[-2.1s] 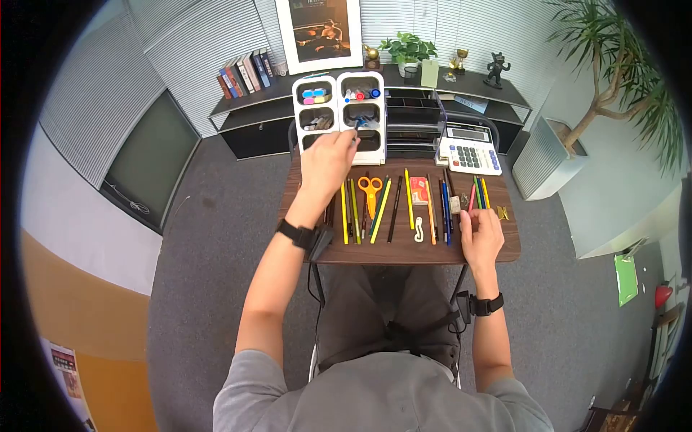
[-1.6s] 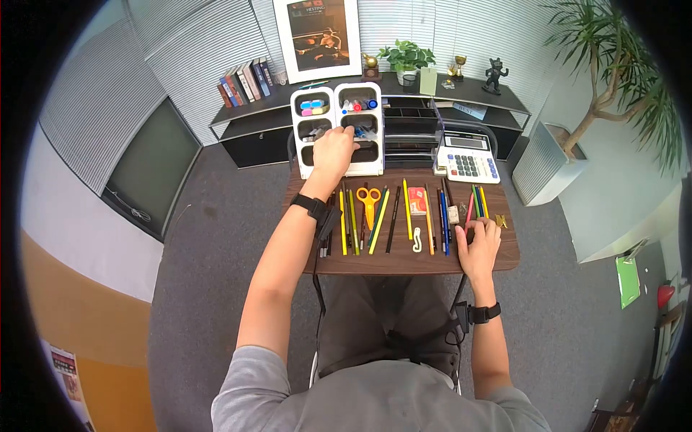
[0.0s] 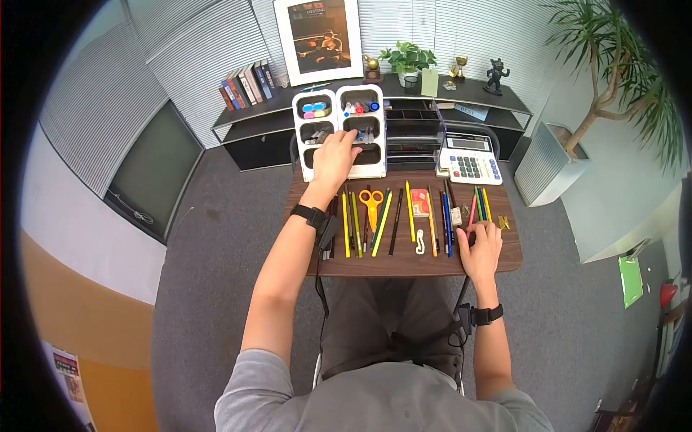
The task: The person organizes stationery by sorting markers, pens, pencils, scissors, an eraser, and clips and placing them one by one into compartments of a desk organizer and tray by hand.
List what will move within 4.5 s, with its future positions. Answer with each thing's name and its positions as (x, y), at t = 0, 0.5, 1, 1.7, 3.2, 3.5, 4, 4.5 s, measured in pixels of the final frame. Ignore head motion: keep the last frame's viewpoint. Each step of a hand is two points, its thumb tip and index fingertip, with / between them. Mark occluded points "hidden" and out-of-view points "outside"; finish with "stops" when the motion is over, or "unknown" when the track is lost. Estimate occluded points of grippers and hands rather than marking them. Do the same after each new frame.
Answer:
left hand: (359, 149)/(354, 130) (355, 141)/(358, 133) (355, 144)/(355, 142) (372, 150)/(370, 130) (336, 247)/(323, 231) (337, 246)/(323, 232) (367, 200)/(354, 202) (364, 190)/(356, 194)

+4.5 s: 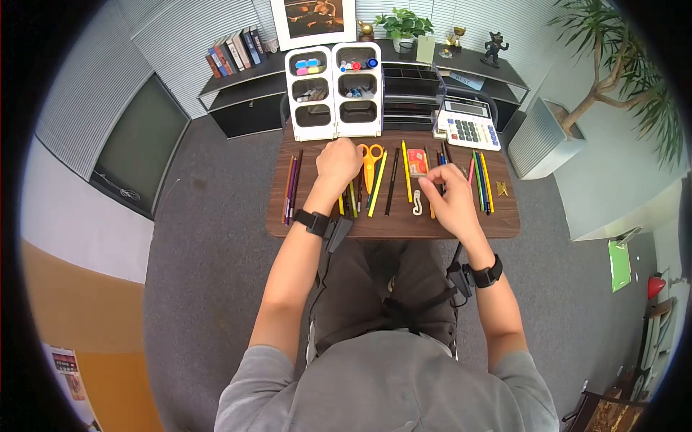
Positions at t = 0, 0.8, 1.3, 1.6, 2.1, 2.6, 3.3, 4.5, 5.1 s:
orange scissors: (371, 161) (449, 62) (429, 68) stops
purple and orange pencils: (290, 189) (290, 189) (290, 189) (290, 189) (290, 189) (290, 189) (290, 189) (299, 178) (303, 130)
left hand: (360, 148)/(350, 153) (353, 193)/(346, 194) (345, 191)/(340, 195) (346, 192)/(340, 197) (345, 192)/(340, 197) (345, 191)/(340, 196) (311, 181)/(305, 186) (300, 192)/(295, 206) (304, 125)/(307, 135)
right hand: (424, 182)/(430, 178) (465, 57)/(466, 60) (437, 65)/(440, 68) (433, 70)/(437, 71) (505, 104)/(501, 103) (495, 186)/(494, 189) (491, 189)/(491, 192) stops

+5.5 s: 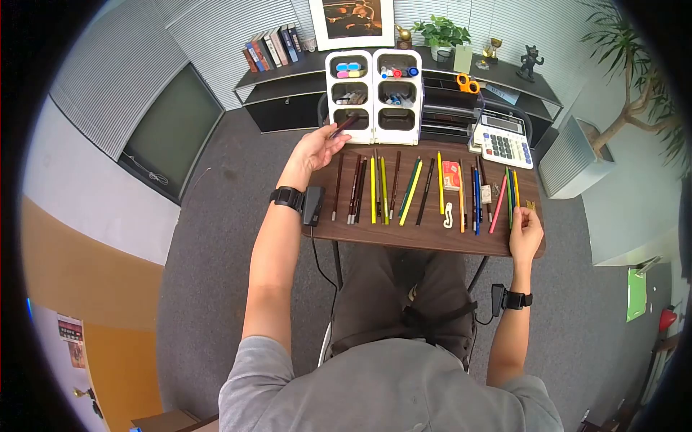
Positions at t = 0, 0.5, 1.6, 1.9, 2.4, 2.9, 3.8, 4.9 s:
olive green pencils: (384, 190) (384, 190) (384, 179) (385, 179) (356, 155) (352, 132) stops
left hand: (333, 123)/(344, 133) (334, 124)/(347, 135) (388, 202)/(374, 206) (389, 203)/(373, 209) (353, 163)/(354, 174) (346, 131)/(351, 143) (351, 162)/(346, 165) (370, 200)/(357, 201)

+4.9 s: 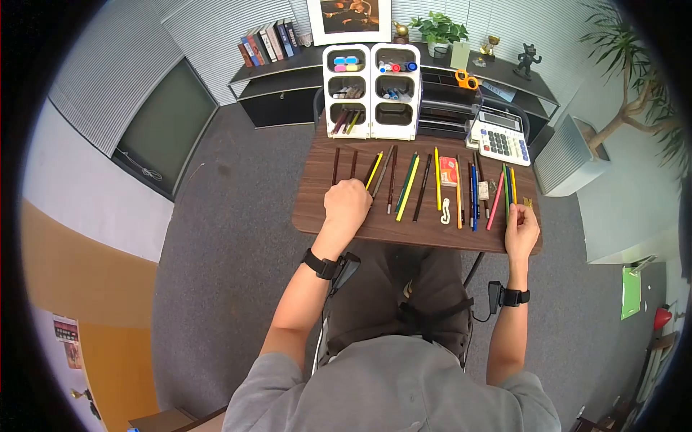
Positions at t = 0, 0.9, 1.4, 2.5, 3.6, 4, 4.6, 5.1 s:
yellow and dark brown pencils: (374, 172) (372, 170) (354, 141) (350, 121) (357, 122) stops
green and lime pencils: (408, 187) (408, 187) (408, 187) (408, 187) (408, 187) (408, 187) (410, 178) (382, 153)
left hand: (367, 195)/(353, 197) (371, 183)/(362, 187) (362, 166)/(368, 180) (340, 121)/(340, 140) (322, 121)/(334, 148) (390, 203)/(379, 201) (406, 203)/(391, 206) (382, 165)/(385, 180)
right hand: (513, 205)/(514, 210) (363, 163)/(364, 176) (353, 138)/(347, 147) (347, 124)/(347, 128) (377, 115)/(374, 125) (474, 186)/(471, 187) (470, 207)/(466, 208) (377, 153)/(374, 166)

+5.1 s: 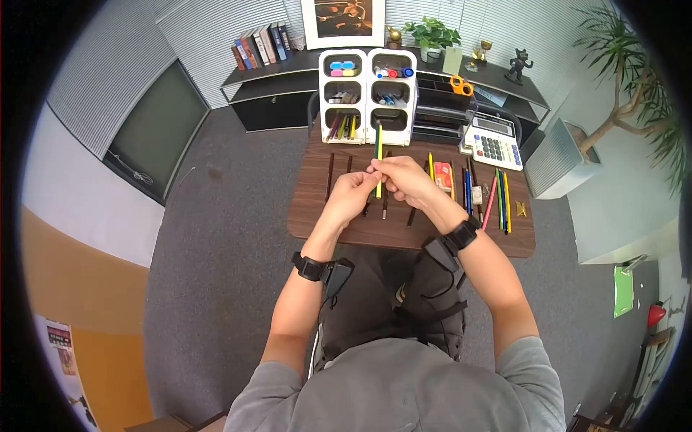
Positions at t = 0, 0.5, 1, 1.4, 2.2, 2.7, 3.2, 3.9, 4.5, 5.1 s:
green and lime pencils: (378, 159) (353, 134) (352, 130) stops
yellow pencil: (431, 168) (431, 168) (431, 168) (431, 168) (431, 168) (431, 168) (431, 168) (439, 174) (460, 172) (431, 179)
blue pencils: (467, 190) (467, 190) (467, 190) (467, 190) (467, 190) (467, 190) (467, 190) (471, 192) (455, 167) (437, 181)
left hand: (378, 171)/(381, 186) (351, 141)/(360, 155) (346, 131)/(354, 153) (324, 124)/(344, 142) (320, 131)/(332, 150) (380, 208)/(377, 208) (392, 211)/(387, 210) (433, 200)/(420, 201) (437, 204)/(431, 208) (422, 212)/(419, 215)
right hand: (373, 159)/(370, 171) (350, 131)/(351, 143) (352, 127)/(354, 140) (350, 127)/(349, 138) (375, 108)/(372, 129) (514, 190)/(508, 193) (484, 210)/(486, 216) (462, 218)/(470, 224) (445, 208)/(446, 210) (426, 221)/(426, 212)

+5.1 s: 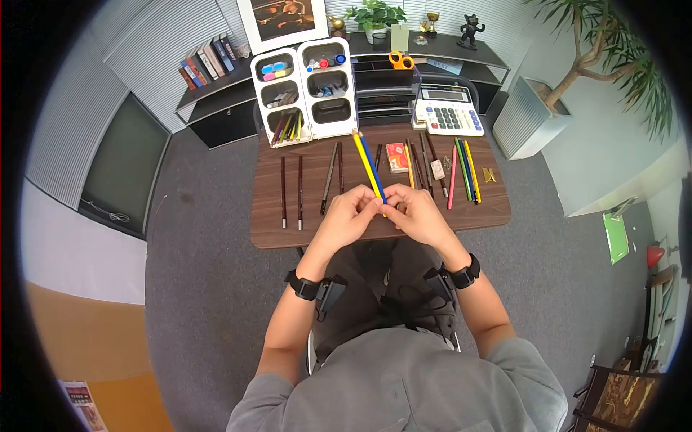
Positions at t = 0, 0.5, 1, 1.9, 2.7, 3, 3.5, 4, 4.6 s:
yellow pencil: (368, 167) (360, 179) (364, 180) (365, 179) (357, 190) (353, 186) (326, 185) (281, 149) (281, 138)
blue pencils: (373, 168) (369, 184) (371, 182) (369, 181) (366, 187) (359, 184) (325, 180) (278, 147) (278, 137)
light orange pencil: (410, 166) (410, 166) (414, 180) (408, 160) (371, 181) (365, 179) (324, 179) (271, 144) (273, 134)
left hand: (377, 200)/(376, 203) (370, 187)/(371, 186) (373, 185)/(370, 182) (375, 184)/(370, 181) (367, 201)/(364, 195) (366, 197)/(365, 192) (333, 177)/(339, 184) (280, 135)/(293, 147) (270, 152)/(293, 178)
right hand: (383, 208)/(381, 199) (421, 180)/(425, 179) (425, 186)/(431, 187) (417, 187)/(425, 188) (369, 206)/(377, 202) (368, 207)/(375, 202) (332, 204)/(331, 213) (282, 149)/(281, 160) (284, 137)/(278, 145)

